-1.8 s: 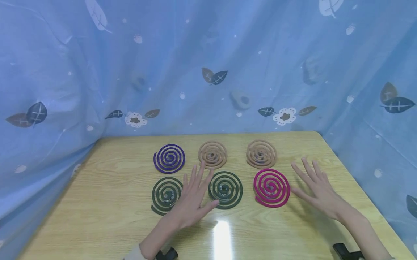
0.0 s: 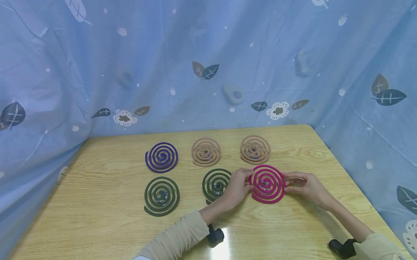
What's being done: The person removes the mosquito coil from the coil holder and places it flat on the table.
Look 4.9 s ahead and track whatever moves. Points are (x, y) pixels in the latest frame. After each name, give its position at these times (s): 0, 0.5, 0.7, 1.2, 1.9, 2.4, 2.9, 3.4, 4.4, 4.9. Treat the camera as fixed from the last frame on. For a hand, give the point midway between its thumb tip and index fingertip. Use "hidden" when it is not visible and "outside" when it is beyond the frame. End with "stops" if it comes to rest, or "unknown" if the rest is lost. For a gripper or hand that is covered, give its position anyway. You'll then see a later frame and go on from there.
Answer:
magenta mosquito coil: (267, 184) (268, 183) (269, 182) (272, 182) (277, 188) (283, 193) (289, 196) (296, 197) stops
left hand: (255, 179) (256, 180) (257, 180) (260, 180) (264, 187) (269, 193) (276, 196) (282, 197) (287, 196) (286, 196)
right hand: (285, 184) (287, 183) (288, 182) (291, 184) (297, 188) (303, 192) (309, 195) (316, 196) (319, 194) (319, 195)

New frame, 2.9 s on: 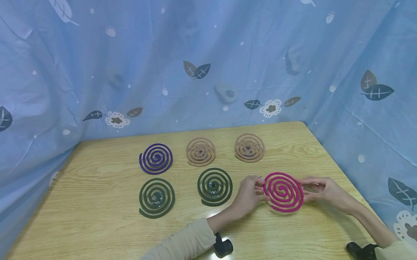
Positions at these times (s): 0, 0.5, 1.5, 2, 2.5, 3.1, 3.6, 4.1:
magenta mosquito coil: (283, 192) (290, 194) (294, 193) stops
left hand: (271, 193) (277, 194) (281, 193) stops
right hand: (303, 191) (309, 192) stops

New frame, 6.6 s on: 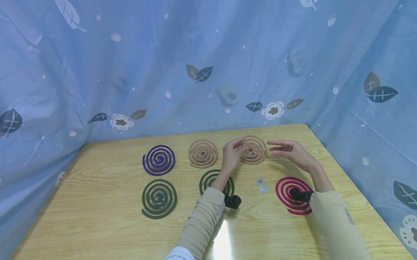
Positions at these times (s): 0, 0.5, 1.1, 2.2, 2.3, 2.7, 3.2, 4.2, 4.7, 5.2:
tan mosquito coil: (252, 150) (252, 150) (252, 150) (252, 151) (252, 150) (253, 150) (254, 147) (261, 147) (266, 148) (270, 148)
left hand: (250, 142) (243, 143) (244, 145) (241, 147) (241, 148) (241, 147) (243, 146) (251, 149) (256, 151) (260, 151)
right hand: (273, 148) (272, 148) (272, 149) (270, 148) (269, 148) (268, 148) (270, 147) (277, 148) (282, 149) (286, 150)

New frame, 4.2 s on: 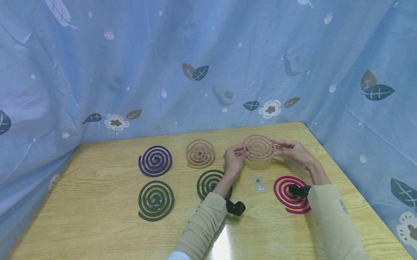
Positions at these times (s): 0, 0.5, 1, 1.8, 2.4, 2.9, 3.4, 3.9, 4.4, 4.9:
tan mosquito coil: (259, 147) (264, 148) (268, 149) (271, 149) (273, 150) (274, 152) (273, 153) (275, 155) stops
left hand: (249, 149) (254, 151) (258, 151) (261, 151) (263, 153) (264, 154) (264, 155) (266, 157) stops
right hand: (275, 147) (279, 149) (284, 150) (288, 150) (290, 151) (290, 152) (290, 153) (293, 154) stops

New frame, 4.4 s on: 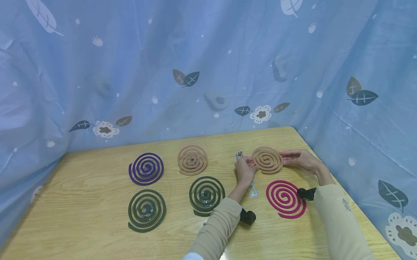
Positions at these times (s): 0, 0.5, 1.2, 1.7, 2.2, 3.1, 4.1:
left hand: (258, 163) (258, 162) (258, 163) (258, 163) (258, 163) (261, 161) (223, 176)
right hand: (285, 158) (284, 158) (283, 158) (283, 159) (283, 160) (288, 153) (258, 177)

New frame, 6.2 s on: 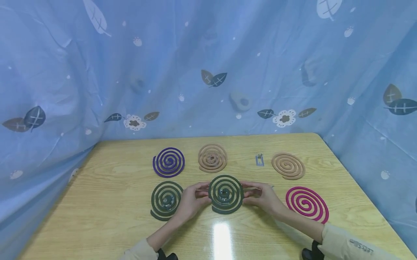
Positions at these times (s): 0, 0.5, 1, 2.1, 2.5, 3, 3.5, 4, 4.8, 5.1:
dark green mosquito coil: (226, 194) (226, 194) (226, 194) (224, 194) (223, 193) (223, 193) (224, 194) (228, 198) (237, 204) (241, 205)
left hand: (212, 193) (213, 193) (212, 192) (210, 194) (210, 194) (209, 194) (210, 194) (213, 200) (223, 206) (227, 206)
right hand: (243, 193) (243, 194) (242, 195) (240, 196) (240, 196) (240, 194) (242, 195) (246, 200) (256, 204) (259, 205)

